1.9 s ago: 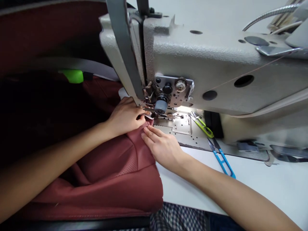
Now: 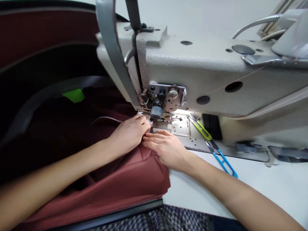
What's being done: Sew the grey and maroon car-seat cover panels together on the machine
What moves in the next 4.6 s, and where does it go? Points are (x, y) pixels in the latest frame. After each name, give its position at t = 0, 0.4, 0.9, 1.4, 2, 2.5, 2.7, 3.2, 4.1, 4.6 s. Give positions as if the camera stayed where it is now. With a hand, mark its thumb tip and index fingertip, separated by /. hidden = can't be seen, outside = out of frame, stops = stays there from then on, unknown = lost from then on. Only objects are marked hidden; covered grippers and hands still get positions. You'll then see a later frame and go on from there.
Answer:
grey and maroon car-seat cover: (89, 141) (88, 141) (89, 141) (91, 137) (89, 135) (76, 118) (72, 123) (85, 115) (88, 103) (87, 103)
left hand: (144, 129)/(146, 133) (146, 129)/(148, 132) (145, 122)/(150, 121) (144, 127)/(148, 128) (140, 121)/(149, 119) (142, 120)/(147, 123) (145, 129)/(146, 134) (142, 125)/(146, 128) (138, 123)/(144, 126) (137, 130)/(144, 133)
right hand: (152, 150)/(141, 145) (159, 143)/(146, 141) (162, 137)/(149, 136) (161, 137)/(153, 136) (163, 137)/(152, 132) (150, 147)/(145, 139) (154, 147)/(146, 141) (157, 144)/(146, 138) (139, 157)/(136, 148) (144, 151)/(139, 148)

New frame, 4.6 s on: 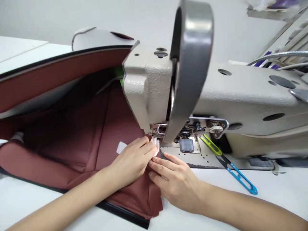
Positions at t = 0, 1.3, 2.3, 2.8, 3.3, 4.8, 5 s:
grey and maroon car-seat cover: (84, 128) (90, 120) (90, 113) (90, 107) (92, 105) (97, 92) (96, 92)
left hand: (145, 153)/(153, 154) (149, 151)/(154, 150) (150, 144)/(152, 150) (146, 153)/(153, 157) (148, 143)/(151, 149) (150, 137)/(156, 139) (149, 138)/(156, 141)
right hand: (158, 180)/(150, 175) (150, 177)/(144, 161) (145, 177)/(144, 157) (129, 207)/(134, 171) (131, 188)/(137, 160) (162, 156)/(157, 148) (163, 157)/(158, 149)

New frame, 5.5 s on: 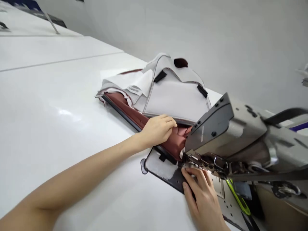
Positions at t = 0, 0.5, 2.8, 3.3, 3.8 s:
grey and maroon car-seat cover: (156, 103) (158, 98) outside outside outside
left hand: (174, 132)/(178, 134) (175, 118)/(176, 110) unknown

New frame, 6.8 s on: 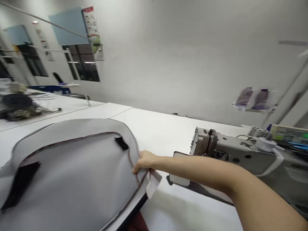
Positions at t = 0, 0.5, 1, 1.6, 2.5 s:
grey and maroon car-seat cover: (77, 176) (162, 94) (176, 110) (176, 110) hidden
right hand: (131, 173)/(136, 167) (186, 81)/(187, 83) unknown

